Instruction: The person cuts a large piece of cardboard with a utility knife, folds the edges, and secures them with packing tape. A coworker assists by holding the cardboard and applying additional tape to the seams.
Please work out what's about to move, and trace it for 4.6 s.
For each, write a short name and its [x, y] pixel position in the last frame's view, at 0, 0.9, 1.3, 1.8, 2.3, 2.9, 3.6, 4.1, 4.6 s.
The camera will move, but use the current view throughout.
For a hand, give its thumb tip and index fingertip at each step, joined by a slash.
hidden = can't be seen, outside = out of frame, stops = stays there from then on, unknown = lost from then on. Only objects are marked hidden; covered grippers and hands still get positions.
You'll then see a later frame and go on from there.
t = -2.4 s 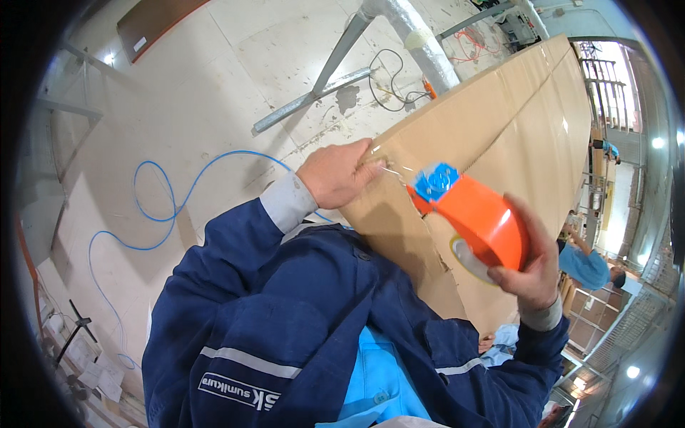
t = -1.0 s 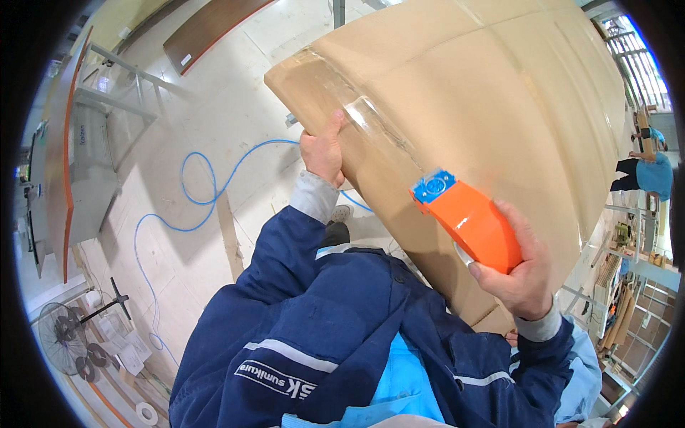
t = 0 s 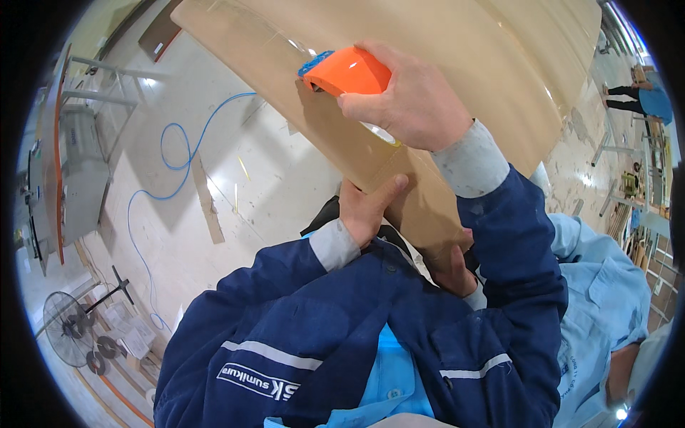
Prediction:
orange packing tape dispenser: [349, 77] [493, 221] [514, 270] [457, 244] hidden hidden outside outside [276, 7]
left hand: [402, 179]/[390, 159] [364, 145]/[360, 148] [366, 140]/[357, 136] [359, 147]/[355, 140] [357, 186]/[364, 190] [302, 134]/[301, 139] outside [202, 39]/[165, 42] [237, 32]/[232, 35]
right hand: [352, 106]/[365, 60] [498, 249]/[503, 190] [513, 298]/[528, 252] [455, 267]/[472, 239] [398, 222]/[410, 209] [478, 287]/[489, 290] outside outside outside/[284, 5]

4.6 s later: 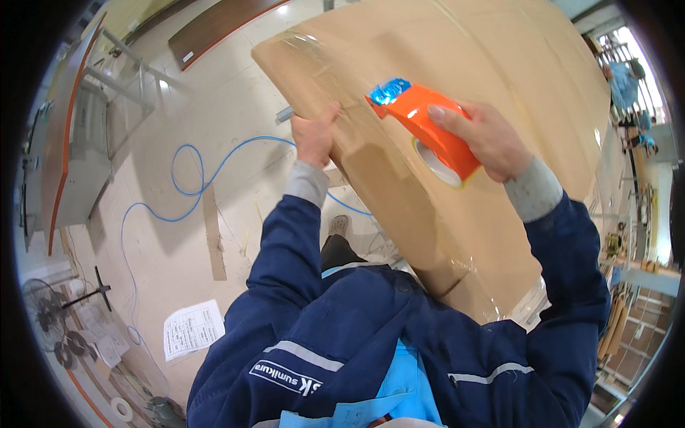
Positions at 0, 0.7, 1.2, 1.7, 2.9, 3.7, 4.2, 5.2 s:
orange packing tape dispenser: [430, 128] [515, 345] [501, 341] [474, 343] [402, 366] [400, 343] [411, 316] [380, 353]
left hand: [338, 102]/[324, 99] [442, 208]/[435, 159] [492, 306]/[513, 272] [498, 333]/[518, 289] [456, 339]/[452, 322] [500, 298]/[512, 292] [462, 313]/[492, 306] [445, 304]/[484, 303]
right hand: [437, 113]/[428, 122] [524, 358]/[518, 340] [503, 351]/[504, 332] [481, 341]/[474, 338] [394, 381]/[409, 366] [400, 357]/[403, 337] [416, 334]/[417, 312] [378, 367]/[383, 351]

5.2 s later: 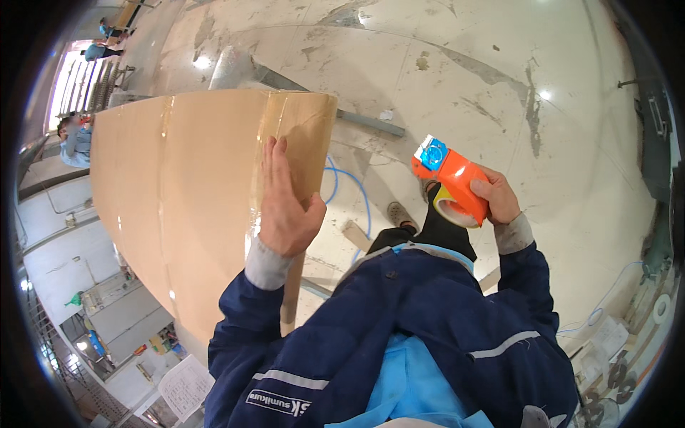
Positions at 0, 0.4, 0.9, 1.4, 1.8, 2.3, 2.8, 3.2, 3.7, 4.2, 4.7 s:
orange packing tape dispenser: [454, 182] [452, 147] [433, 91] [445, 90] [364, 119] [369, 112] [465, 85] [464, 91] [439, 148] [389, 246] [439, 233]
left hand: [331, 188]/[289, 142] [386, 144]/[403, 160] [250, 141]/[251, 150] [256, 146]/[248, 165] [324, 160]/[373, 119] [309, 133]/[303, 124] [427, 97]/[393, 83] [304, 155]/[253, 140] [337, 175]/[373, 173] [275, 233]/[276, 226] [218, 196]/[191, 210]
right hand: [472, 182]/[454, 169] [487, 157]/[441, 129] [459, 91]/[420, 78] [462, 89]/[434, 81] [374, 117]/[356, 109] [364, 115]/[361, 108] [459, 84]/[458, 83] [462, 84]/[455, 84] [467, 162]/[432, 129] [406, 273]/[390, 221] [447, 250]/[438, 213]

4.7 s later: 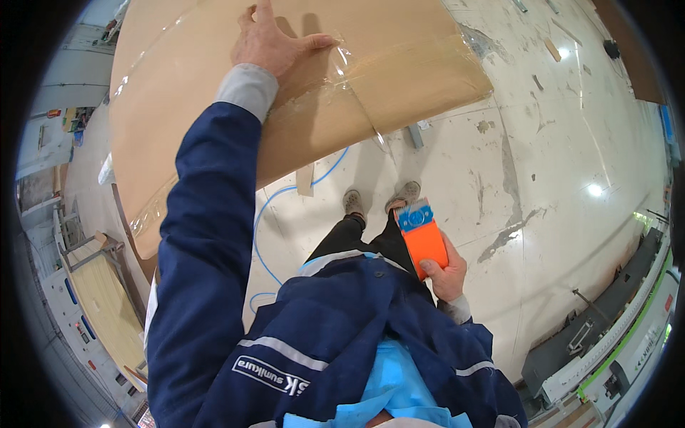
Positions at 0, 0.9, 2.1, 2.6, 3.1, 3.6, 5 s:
orange packing tape dispenser: [424, 242] [404, 172] [235, 287] [207, 279] [229, 294] [245, 246] [243, 303]
left hand: [317, 21]/[278, 2] [327, 133]/[342, 117] [185, 247]/[188, 239] [160, 148]/[156, 132] [158, 150]/[137, 129] [109, 194]/[118, 197] [174, 239]/[198, 252]
right hand: [421, 259]/[435, 227] [394, 155]/[400, 145] [232, 311]/[245, 272] [203, 291]/[215, 264] [226, 306]/[238, 284] [242, 251]/[251, 234] [240, 316]/[252, 293]

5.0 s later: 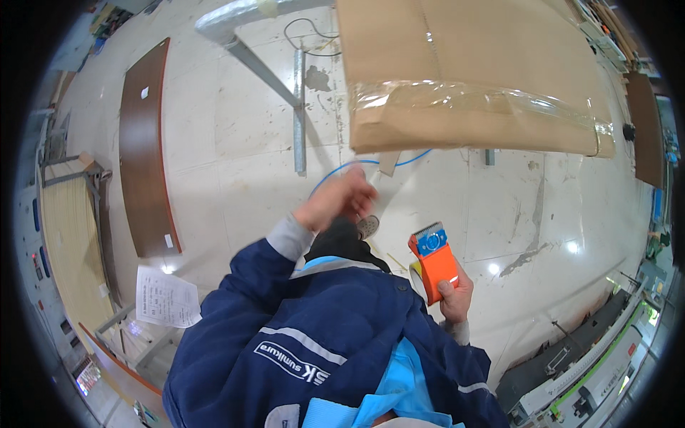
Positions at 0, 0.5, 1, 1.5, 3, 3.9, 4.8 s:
orange packing tape dispenser: [435, 264] [388, 257] [316, 236] [307, 231] [378, 266] [306, 262] [356, 262]
left hand: [347, 152]/[368, 185] [374, 196]/[362, 195] [415, 87]/[409, 75] [410, 69]/[406, 26] [342, 86]/[380, 104] [296, 206]/[297, 220] [363, 105]/[361, 99]
right hand: [438, 279]/[441, 252] [382, 291]/[407, 246] [297, 256]/[334, 233] [300, 237]/[321, 225] [372, 274]/[387, 262] [287, 291]/[333, 255] [326, 273]/[370, 263]

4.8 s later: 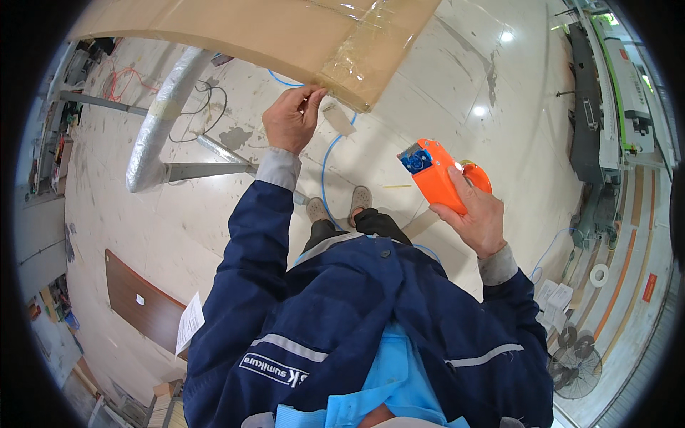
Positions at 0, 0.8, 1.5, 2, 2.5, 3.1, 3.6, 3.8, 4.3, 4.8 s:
orange packing tape dispenser: [441, 179] [434, 115] [463, 144] [459, 183] [490, 146] outside outside outside outside outside
left hand: [324, 91]/[316, 90] [347, 111]/[322, 79] [375, 55]/[385, 7] [353, 103]/[346, 32] [368, 111]/[304, 84] [280, 104]/[314, 63] [278, 80]/[275, 75] [352, 74]/[291, 89] [319, 141]/[282, 130] [209, 294]/[217, 292]
right hand: [433, 208]/[450, 168] [423, 134]/[440, 108] [462, 142]/[470, 138] [461, 179]/[463, 176] [512, 142]/[492, 136] outside outside outside outside outside

